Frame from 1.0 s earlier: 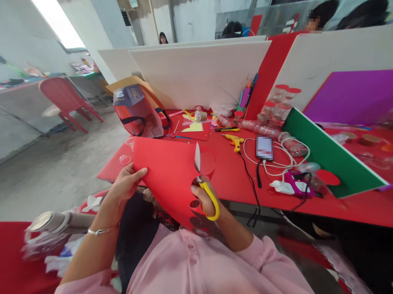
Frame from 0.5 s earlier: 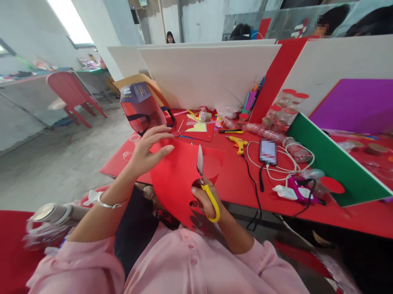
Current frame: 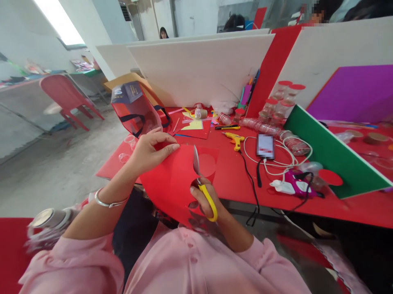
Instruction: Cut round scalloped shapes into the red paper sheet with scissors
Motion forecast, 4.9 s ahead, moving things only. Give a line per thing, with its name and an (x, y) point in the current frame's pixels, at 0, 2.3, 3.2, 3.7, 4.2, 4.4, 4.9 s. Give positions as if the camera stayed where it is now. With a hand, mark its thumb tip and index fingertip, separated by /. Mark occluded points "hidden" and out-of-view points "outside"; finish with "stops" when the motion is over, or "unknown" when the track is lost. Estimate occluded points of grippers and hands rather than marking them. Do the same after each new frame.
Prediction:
red paper sheet: (175, 180) (170, 181) (169, 183) (168, 183) (166, 186) (166, 186) (171, 190)
yellow-handled scissors: (201, 182) (198, 185) (199, 186) (200, 186) (201, 188) stops
left hand: (179, 145)/(177, 147) (175, 147)/(173, 151) (176, 150)/(175, 154) (177, 150)/(175, 154) (176, 151)/(174, 156) (177, 152)/(174, 155) (177, 154)/(176, 154)
right hand: (186, 189)/(191, 191) (185, 191)/(189, 196) (187, 192)/(193, 199) (188, 191)/(192, 197) (188, 193)/(187, 193) (189, 192)/(188, 193) (190, 194)/(190, 194)

